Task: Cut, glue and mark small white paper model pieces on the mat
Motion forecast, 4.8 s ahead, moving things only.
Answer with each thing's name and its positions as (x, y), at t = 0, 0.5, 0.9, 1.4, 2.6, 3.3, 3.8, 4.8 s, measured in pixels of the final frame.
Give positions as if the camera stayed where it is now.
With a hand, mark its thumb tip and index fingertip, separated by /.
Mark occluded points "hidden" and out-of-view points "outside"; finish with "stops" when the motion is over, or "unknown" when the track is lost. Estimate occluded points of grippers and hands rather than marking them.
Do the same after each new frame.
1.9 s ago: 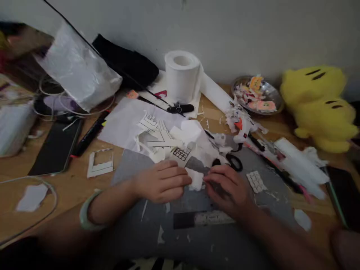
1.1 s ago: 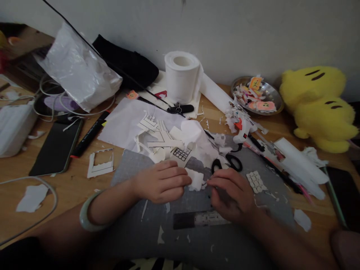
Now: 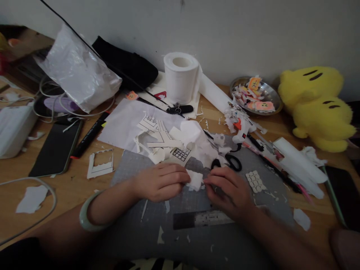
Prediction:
small white paper model piece: (195, 180) (195, 183) (196, 183) (196, 183) (197, 183) (197, 187) (196, 186) (200, 171)
left hand: (181, 185)/(187, 187) (181, 193)/(177, 196) (182, 196)/(175, 199) (182, 196)/(178, 197) (182, 189)/(192, 190) (180, 192)/(192, 189) (182, 182)/(183, 189) (194, 168)/(179, 165)
right hand: (208, 184)/(204, 184) (198, 197)/(197, 175) (198, 196)/(197, 176) (200, 196)/(195, 176) (209, 183)/(206, 181) (210, 178)/(206, 180) (201, 183)/(203, 187) (207, 172)/(206, 179)

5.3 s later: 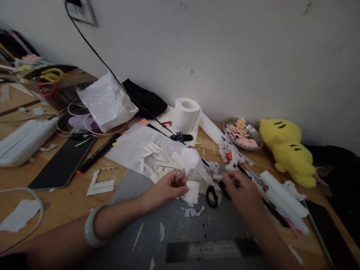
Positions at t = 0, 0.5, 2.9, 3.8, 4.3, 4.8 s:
small white paper model piece: (191, 192) (189, 188) (185, 178) (185, 179) (184, 176) (187, 188)
white hot glue gun: (232, 157) (232, 155) hidden (226, 169) (225, 165) (225, 164)
left hand: (192, 190)/(177, 184) (188, 185)/(177, 180) (183, 176)/(169, 173) (183, 176)/(168, 173) (182, 174)/(168, 173) (181, 187)/(179, 181)
right hand: (223, 177)/(223, 182) (231, 160)/(232, 170) unknown

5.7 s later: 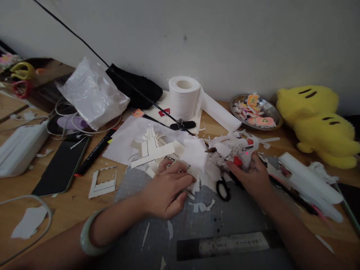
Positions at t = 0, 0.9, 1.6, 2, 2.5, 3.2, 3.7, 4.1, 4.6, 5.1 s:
white hot glue gun: (235, 150) (245, 148) (247, 148) (232, 157) (225, 160) (225, 162) (226, 160) (233, 151) (251, 143) (254, 138)
pile of white paper cutouts with black lines: (154, 151) (160, 147) (160, 131) (160, 128) (162, 132) stops
left hand: (187, 195)/(195, 188) (187, 175)/(200, 162) (191, 139)/(199, 136) (180, 130)/(192, 139) (180, 132)/(177, 142) (179, 132)/(180, 142) (177, 131)/(181, 141) (181, 131)/(185, 137) (195, 155)/(189, 150) (200, 159)/(201, 154)
right hand: (227, 162)/(238, 160) (236, 155)/(246, 161) (233, 163)/(244, 160) (227, 167)/(236, 168) (229, 169)/(232, 169) (232, 168)/(231, 169) (231, 168)/(231, 167) (228, 164)/(237, 163) (243, 153)/(248, 162) (247, 148)/(251, 160)

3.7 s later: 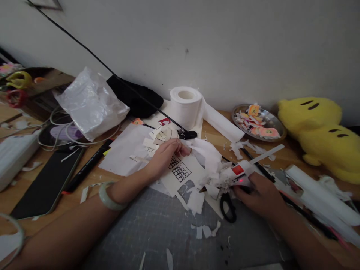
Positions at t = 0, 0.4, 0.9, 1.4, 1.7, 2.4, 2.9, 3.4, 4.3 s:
white hot glue gun: (231, 175) (238, 166) (258, 157) (261, 151) (261, 152) (258, 153) (257, 152) stops
left hand: (179, 143)/(183, 155) (183, 143)/(187, 149) (198, 170)/(191, 165) (204, 176)/(204, 170) (201, 169)/(199, 171) (202, 176)/(194, 176) (202, 174)/(206, 168) (205, 179)/(205, 177) (205, 182)/(200, 184)
right hand: (237, 184)/(236, 182) (233, 180)/(243, 178) (250, 169)/(255, 178) (254, 163)/(259, 176) (254, 163)/(257, 171) (251, 163)/(255, 173) stops

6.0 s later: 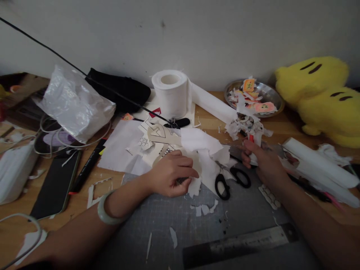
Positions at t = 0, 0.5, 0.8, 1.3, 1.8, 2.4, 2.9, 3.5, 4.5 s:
left hand: (189, 180)/(198, 180) (190, 182)/(194, 182) (190, 180)/(195, 179) (191, 180)/(193, 179) (192, 181)/(192, 181) (191, 181)/(190, 182) (192, 182)/(192, 182) (192, 182)/(190, 181) (192, 184)/(189, 183)

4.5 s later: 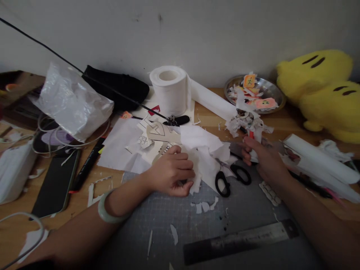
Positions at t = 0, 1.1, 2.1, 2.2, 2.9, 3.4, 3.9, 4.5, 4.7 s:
white hot glue gun: (249, 125) (248, 125) (248, 125) (248, 125) (248, 127) (246, 131) (238, 138) stops
left hand: (192, 182)/(189, 180) (189, 159)/(189, 157) (190, 153)/(192, 153) (192, 156)/(190, 156) (192, 157)/(194, 157) (167, 140)/(178, 140) (171, 157)/(180, 146) (147, 174)/(129, 145) (160, 168)/(116, 145)
right hand: (242, 138)/(247, 147) (242, 138)/(248, 147) (242, 138)/(248, 146) (243, 138)/(248, 146) (242, 138)/(247, 148) (241, 140)/(243, 147) (240, 142)/(236, 145) (248, 141)/(243, 140) (251, 140)/(246, 138)

